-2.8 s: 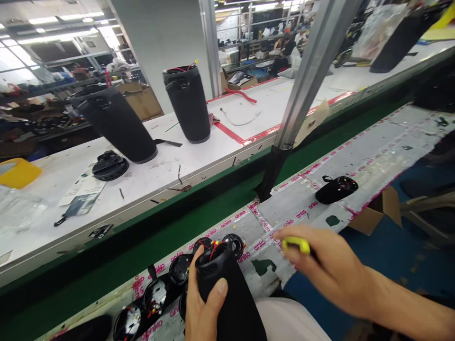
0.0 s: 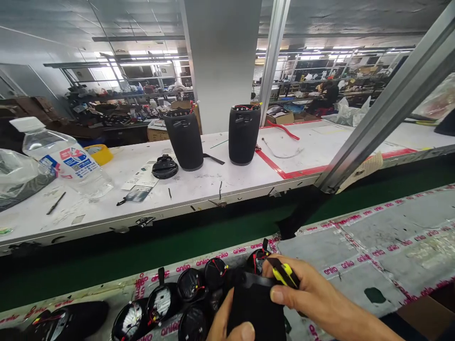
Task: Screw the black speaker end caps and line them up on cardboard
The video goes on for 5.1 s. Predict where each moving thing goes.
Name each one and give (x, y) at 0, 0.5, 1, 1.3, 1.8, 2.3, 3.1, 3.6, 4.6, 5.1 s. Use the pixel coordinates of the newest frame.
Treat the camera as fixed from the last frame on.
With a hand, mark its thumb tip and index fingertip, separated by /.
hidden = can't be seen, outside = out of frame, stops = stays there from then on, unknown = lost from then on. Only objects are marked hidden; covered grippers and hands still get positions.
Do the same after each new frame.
yellow and black utility knife: (283, 273) (287, 308) (281, 327) (284, 329) (285, 335) (286, 327) (285, 333) (287, 333) (285, 340) (291, 321)
black cylindrical speaker: (256, 308) (254, 322) (252, 338) outside outside outside outside outside outside outside
right hand: (268, 294)/(270, 288) (290, 312)/(277, 301) (295, 327)/(280, 328) (305, 333)/(286, 333) (304, 336)/outside (284, 329)/(286, 335) (281, 332)/(284, 337) (282, 330)/(285, 336) (290, 339)/outside (285, 324)/(285, 329)

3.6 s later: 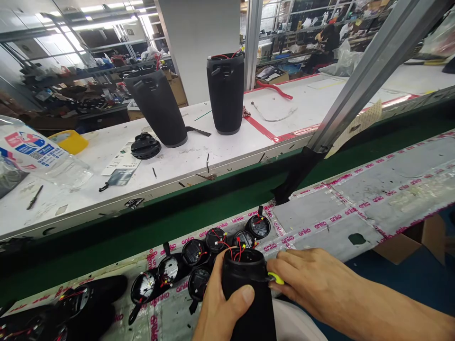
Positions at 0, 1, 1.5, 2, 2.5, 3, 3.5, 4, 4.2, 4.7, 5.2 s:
yellow and black utility knife: (276, 278) (276, 283) (280, 270) (273, 279) (275, 279) (272, 279) (272, 272) (270, 275) (272, 278) (270, 276) (270, 273)
left hand: (249, 284)/(238, 247) (254, 290)/(230, 252) (251, 282)/(237, 249) (250, 280)/(234, 247) (255, 282)/(233, 248) (252, 282)/(227, 248) (234, 271)/(221, 242) (249, 282)/(243, 249) (251, 281)/(238, 249) (249, 282)/(223, 253) (246, 273)/(229, 249)
right hand: (272, 277)/(275, 281) (280, 282)/(277, 286) (275, 272)/(274, 276) (271, 281)/(273, 283) (276, 276)/(275, 282) (283, 276)/(277, 285) (270, 276)/(275, 280) (271, 277)/(274, 281) (273, 276)/(275, 281) (271, 274)/(276, 280) (268, 276)/(274, 279)

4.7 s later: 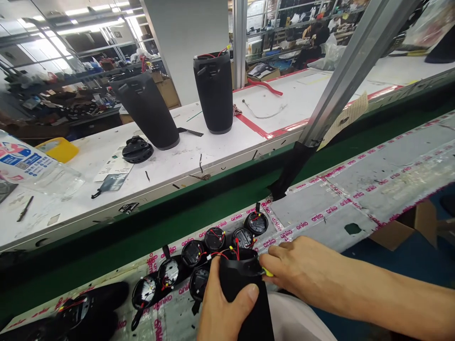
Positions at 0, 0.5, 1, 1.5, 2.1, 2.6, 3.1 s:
yellow and black utility knife: (267, 272) (266, 269) (268, 271) (269, 273) (268, 273) (261, 272) (256, 273)
left hand: (246, 279)/(221, 253) (243, 271)/(226, 248) (245, 275)/(227, 251) (246, 278)/(223, 252) (230, 267)/(230, 239) (231, 269)/(207, 245) (232, 265)/(207, 244)
right hand: (268, 269)/(273, 275) (265, 272)/(271, 274) (266, 274)/(272, 276) (278, 269)/(275, 280) (264, 269)/(266, 271) (265, 277)/(266, 285) (261, 278)/(261, 285)

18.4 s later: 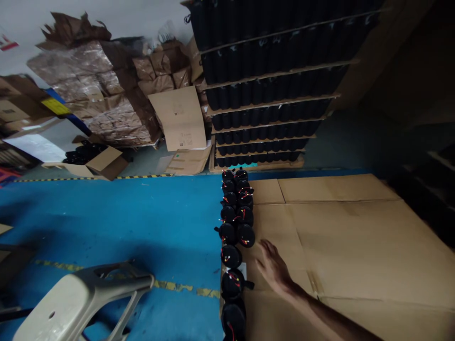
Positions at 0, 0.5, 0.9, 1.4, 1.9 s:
black cylindrical speaker: hidden (264, 297) (263, 264) (252, 258) (250, 260)

